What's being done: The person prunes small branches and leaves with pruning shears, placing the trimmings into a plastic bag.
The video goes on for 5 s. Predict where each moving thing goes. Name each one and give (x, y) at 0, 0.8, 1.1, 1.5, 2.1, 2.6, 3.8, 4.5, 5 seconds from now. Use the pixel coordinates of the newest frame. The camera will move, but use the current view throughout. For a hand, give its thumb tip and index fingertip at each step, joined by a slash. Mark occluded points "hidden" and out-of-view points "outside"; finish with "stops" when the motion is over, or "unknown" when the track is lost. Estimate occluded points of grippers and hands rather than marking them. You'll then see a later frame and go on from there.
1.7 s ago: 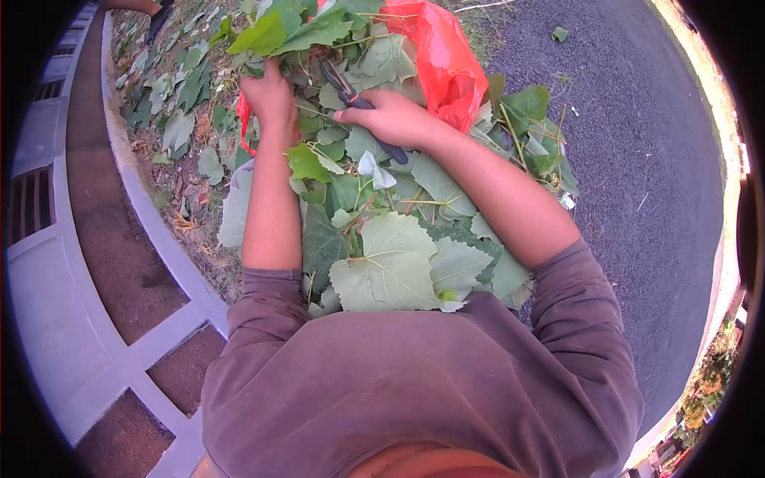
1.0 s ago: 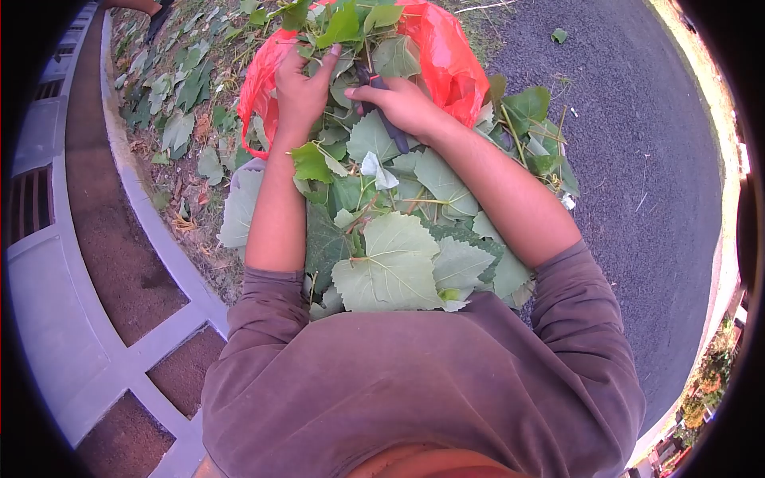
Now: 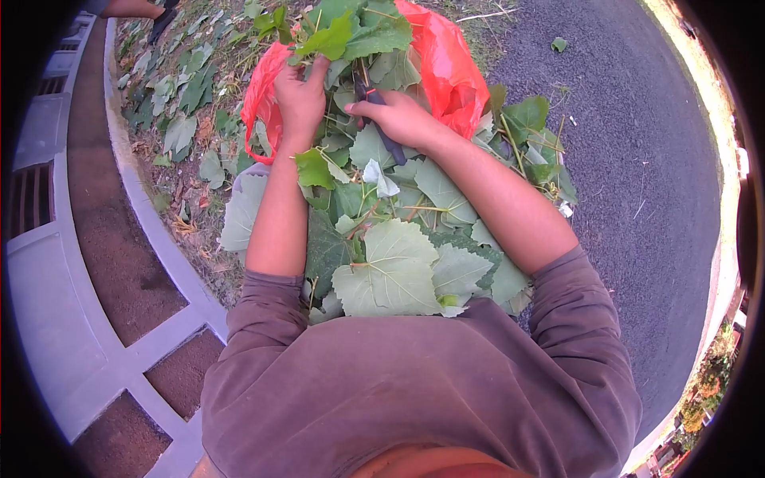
grapevine branch: (335, 45) (329, 50) (322, 46) (307, 40) (325, 66) (334, 74) (322, 64) (323, 71) (331, 73)
left hand: (324, 57)/(322, 49) (326, 67)/(317, 64) (313, 63)/(305, 55) (298, 51)/(290, 42) (318, 81)/(303, 78) (331, 89)/(327, 83) (314, 76)/(311, 70) (320, 82)/(315, 70) (332, 89)/(329, 82)
right hand: (350, 109)/(366, 122) (353, 109)/(367, 117) (350, 118)/(364, 119) (346, 130)/(359, 121) (351, 131)/(357, 125) (359, 120)/(363, 124) (354, 126)/(378, 123) (357, 124)/(366, 123) (354, 119)/(373, 123)

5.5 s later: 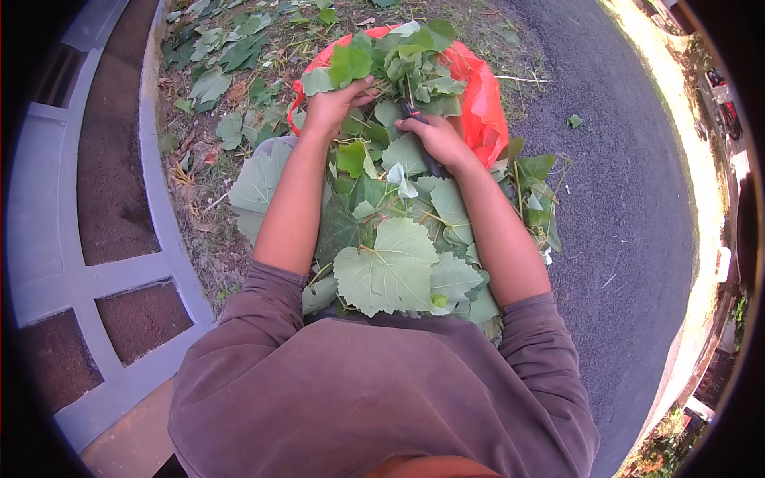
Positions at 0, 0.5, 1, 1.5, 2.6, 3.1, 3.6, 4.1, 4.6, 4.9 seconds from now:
black pruning shears: (415, 121) (413, 125) (411, 128) (412, 125) (451, 119) (450, 12) (376, 19) (417, 101) (436, 59) (428, 130)
grapevine branch: (375, 72) (385, 81) (384, 80) (384, 85) (348, 69) (370, 83) (355, 89) (350, 96) (346, 87) (353, 88)
left hand: (371, 81)/(365, 71) (378, 89)/(377, 78) (373, 88)/(375, 79) (380, 98)/(379, 85) (342, 59)/(335, 52) (370, 101)/(362, 79) (363, 92)/(353, 79) (353, 96)/(342, 83) (349, 85)/(344, 74) (354, 86)/(351, 71)
right hand: (401, 123)/(403, 132) (401, 132)/(397, 138) (389, 135)/(396, 141) (397, 132)/(394, 138) (450, 143)/(464, 133) (466, 20)/(480, 16) (382, 28)/(388, 29) (422, 115)/(420, 104) (435, 73)/(453, 65) (438, 142)/(456, 137)

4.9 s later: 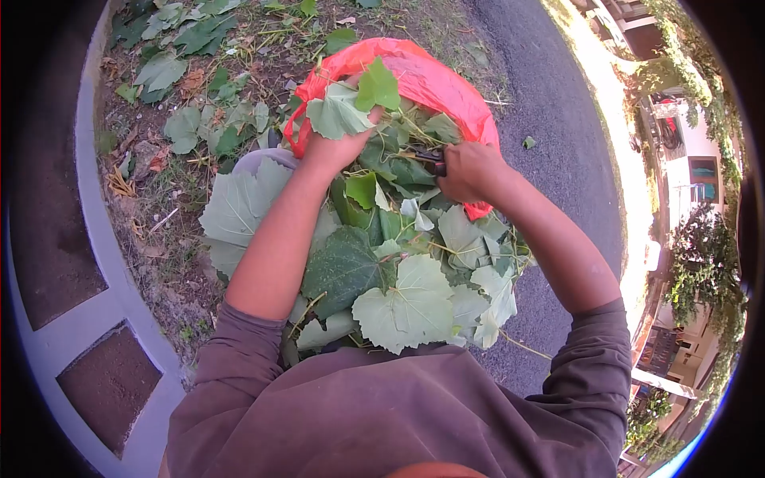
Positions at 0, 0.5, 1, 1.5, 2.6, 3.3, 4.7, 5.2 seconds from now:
black pruning shears: (439, 161) (465, 127) (462, 135) (487, 127) (461, 156) (476, 181) (420, 163) (421, 165)
grapevine branch: (375, 108) (376, 112) (373, 108) (434, 98) (459, 120) (362, 92) (369, 111) (376, 111)
left hand: (380, 106)/(375, 86) (378, 116)/(373, 93) (379, 110)/(359, 80) (436, 132)/(423, 71) (454, 131)/(450, 123) (366, 96)/(361, 82) (387, 123)/(376, 108) (380, 118)/(362, 116)
right hand: (451, 176)/(463, 171) (459, 133)/(470, 139) (450, 145)/(465, 154) (488, 141)/(499, 143) (451, 154)/(443, 164) (471, 187)/(451, 192) (409, 166)/(403, 172) (413, 174)/(405, 174)

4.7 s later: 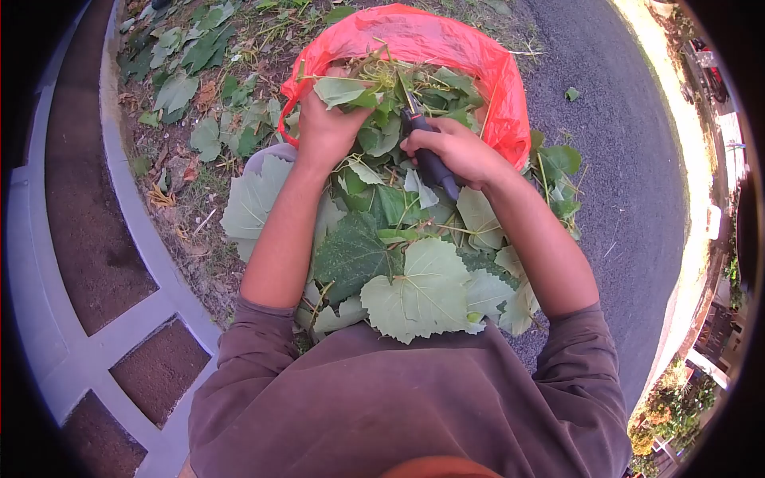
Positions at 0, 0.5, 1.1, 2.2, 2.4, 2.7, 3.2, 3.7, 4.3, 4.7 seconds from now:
grapevine branch: (353, 91) (363, 88) (376, 87) (380, 91) (375, 82) (380, 94) (355, 77) (381, 98) (380, 93) (351, 85)
left hand: (375, 99)/(360, 86) (368, 96)/(350, 98) (376, 106)/(350, 111) (383, 106)/(366, 108) (375, 102)/(367, 94) (367, 101)/(358, 95) (364, 90)/(360, 83) (384, 103)/(360, 115) (379, 98)/(377, 70) (372, 93)/(370, 88)
right hand: (406, 142)/(405, 147) (413, 148)/(408, 149) (417, 147)/(415, 150) (411, 143)/(412, 136) (399, 145)/(410, 151) (400, 138)/(417, 147) (401, 142)/(398, 147) (389, 137)/(394, 150) (396, 133)/(412, 140) (396, 135)/(407, 135)

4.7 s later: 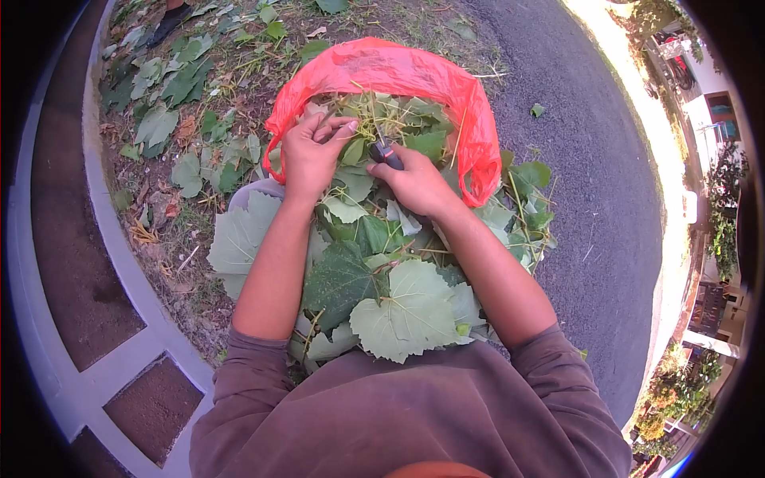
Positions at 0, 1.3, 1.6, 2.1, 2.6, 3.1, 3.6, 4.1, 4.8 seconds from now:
black pruning shears: (387, 155) (403, 181) (399, 159) (408, 162) (394, 167) (399, 156) stops
grapevine branch: (330, 119) (308, 95) (328, 117) (352, 68) (336, 97) (350, 118) (340, 111) (348, 118) (346, 115)
left hand: (350, 126)/(348, 122) (349, 104)/(338, 105) (357, 132)/(352, 131) (366, 91)/(357, 79) (362, 111)/(354, 108) (370, 128)/(367, 124) (355, 113)/(354, 114) (365, 129)/(361, 123) (363, 122)/(354, 129)
right hand: (374, 165)/(384, 165) (396, 179)/(378, 187) (385, 164)/(386, 183) (406, 155)/(386, 172) (385, 164)/(373, 180) (390, 145)/(382, 164) (380, 155)/(378, 169) stops

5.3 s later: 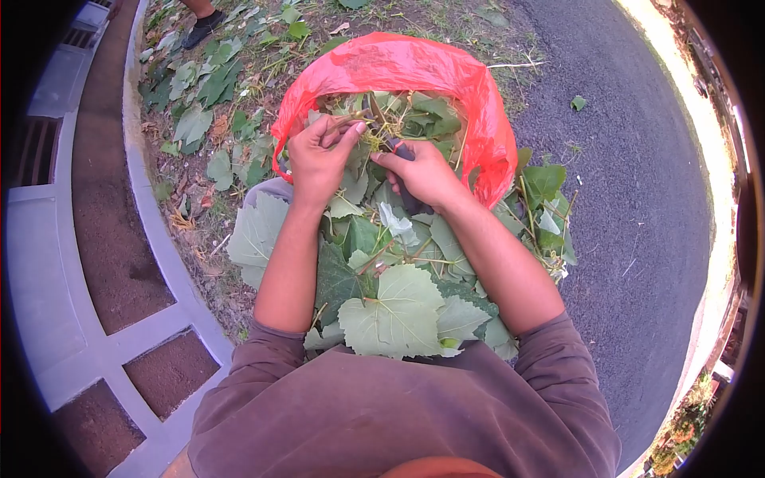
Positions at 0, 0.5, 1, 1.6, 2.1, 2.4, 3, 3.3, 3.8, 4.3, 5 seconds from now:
black pruning shears: (397, 149) (392, 153) (416, 134) (431, 173) (411, 150) (424, 148) (423, 165) (416, 166) (400, 154) (390, 216) (430, 204)
grapevine branch: (344, 122) (333, 114) (328, 104) (328, 125) (339, 125) (338, 122) (331, 119) (326, 114) (327, 111) (322, 105) (323, 107)
left hand: (359, 129)/(357, 116) (350, 122)/(349, 111) (339, 116)/(327, 127) (340, 131)/(318, 150) (351, 134)/(339, 144) (351, 137)/(334, 145) (349, 137)/(317, 150) (340, 136)/(307, 150) (332, 131)/(309, 146) (325, 128)/(315, 135) (326, 129)/(320, 130)
right hand: (374, 159)/(385, 170) (382, 153)/(380, 164) (411, 125)/(398, 143) (406, 187)/(432, 183) (397, 162)/(422, 125) (414, 158)/(436, 146) (404, 172)/(426, 180) (398, 171)/(422, 186) (382, 155)/(397, 178) (378, 233)/(388, 214) (422, 235)/(422, 192)

